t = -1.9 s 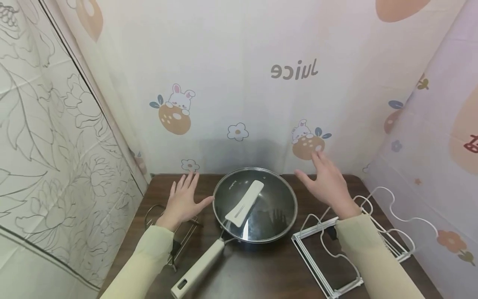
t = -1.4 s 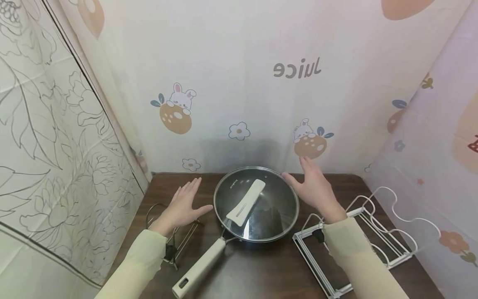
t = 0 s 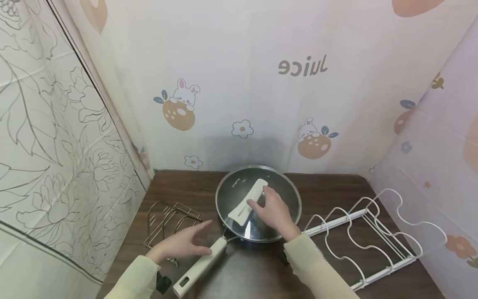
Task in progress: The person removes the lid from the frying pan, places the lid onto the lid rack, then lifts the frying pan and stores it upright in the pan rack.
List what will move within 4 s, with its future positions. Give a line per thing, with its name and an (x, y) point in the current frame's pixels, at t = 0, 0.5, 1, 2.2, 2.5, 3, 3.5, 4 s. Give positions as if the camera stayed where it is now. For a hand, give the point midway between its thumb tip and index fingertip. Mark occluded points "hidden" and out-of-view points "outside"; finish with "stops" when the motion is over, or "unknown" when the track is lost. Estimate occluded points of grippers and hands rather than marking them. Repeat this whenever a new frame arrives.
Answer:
glass lid with white handle: (258, 203) (258, 203) (258, 202) (255, 195) stops
frying pan with white handle: (255, 216) (255, 214) (256, 213) (254, 207) stops
left hand: (218, 236) (222, 250) (228, 251) (269, 257) stops

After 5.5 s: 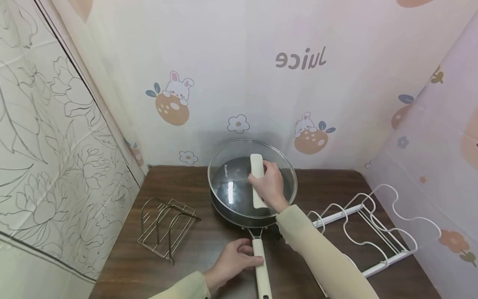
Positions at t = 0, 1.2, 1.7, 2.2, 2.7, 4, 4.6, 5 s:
glass lid with white handle: (252, 179) (243, 167) (237, 165) (235, 163) (234, 163) (216, 156) (207, 151) (199, 149)
small metal wire lid rack: (167, 227) (167, 227) (167, 227) (167, 227) (168, 225) (179, 195) stops
left hand: (263, 252) (219, 207) (185, 187) (164, 199) (163, 207) (180, 179) (176, 181) (176, 182)
right hand: (263, 169) (265, 159) (263, 157) (262, 156) (261, 157) (243, 152) (233, 150) (225, 151)

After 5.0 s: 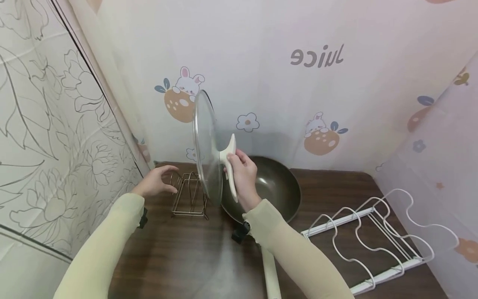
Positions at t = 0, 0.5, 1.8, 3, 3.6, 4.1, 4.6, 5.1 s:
glass lid with white handle: (210, 148) (200, 144) (194, 162) (189, 158) stops
small metal wire lid rack: (190, 193) (188, 189) (184, 186) stops
left hand: (184, 181) (183, 176) (182, 172) (178, 165) (175, 165) (176, 150) (179, 128) (206, 135)
right hand: (236, 151) (224, 149) (213, 166) (209, 160) (207, 162) (228, 151) (260, 144) (285, 151)

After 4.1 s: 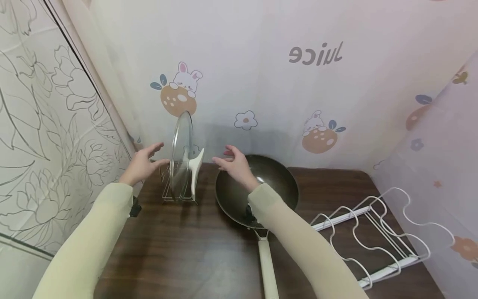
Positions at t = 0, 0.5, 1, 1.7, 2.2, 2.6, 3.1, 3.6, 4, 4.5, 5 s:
white wire pan rack: (370, 241) (370, 241) (370, 241) (370, 241) (370, 241) (370, 241) (367, 244) (367, 237) (364, 226) (358, 212) (352, 200)
left hand: (172, 151) (175, 129) (202, 135) (244, 193) (257, 230) (269, 246) (278, 249) stops
right hand: (226, 151) (258, 144) (283, 151) (330, 176) (359, 209) (369, 235) (382, 260) (376, 246) (363, 226) (355, 207) (348, 191)

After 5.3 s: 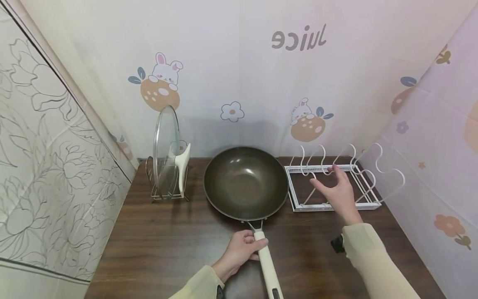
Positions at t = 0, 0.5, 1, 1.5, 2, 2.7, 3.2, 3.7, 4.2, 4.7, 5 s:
frying pan with white handle: (246, 184) (246, 184) (245, 184) (243, 185) (243, 184) (247, 171) (268, 149) (293, 131) (320, 113) (346, 110) (353, 117)
left hand: (272, 240) (273, 240) (277, 240) (286, 236) (291, 234) (299, 232) (313, 223) (333, 218) (351, 207) (365, 211) (368, 217)
right hand: (332, 171) (331, 165) (338, 188) (320, 230) (302, 258) (305, 257) (314, 253) (327, 247) (340, 240) (347, 242) (350, 244)

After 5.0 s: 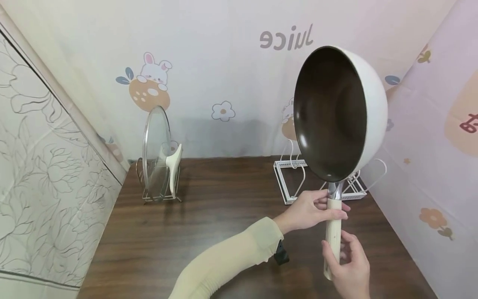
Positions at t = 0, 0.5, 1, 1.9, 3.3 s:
frying pan with white handle: (339, 115) (327, 134) (314, 144) (303, 156) (303, 157)
left hand: (355, 211) (347, 219) (336, 223) (325, 227) (288, 199)
right hand: (339, 239) (335, 246) (327, 249) (317, 252) (323, 213)

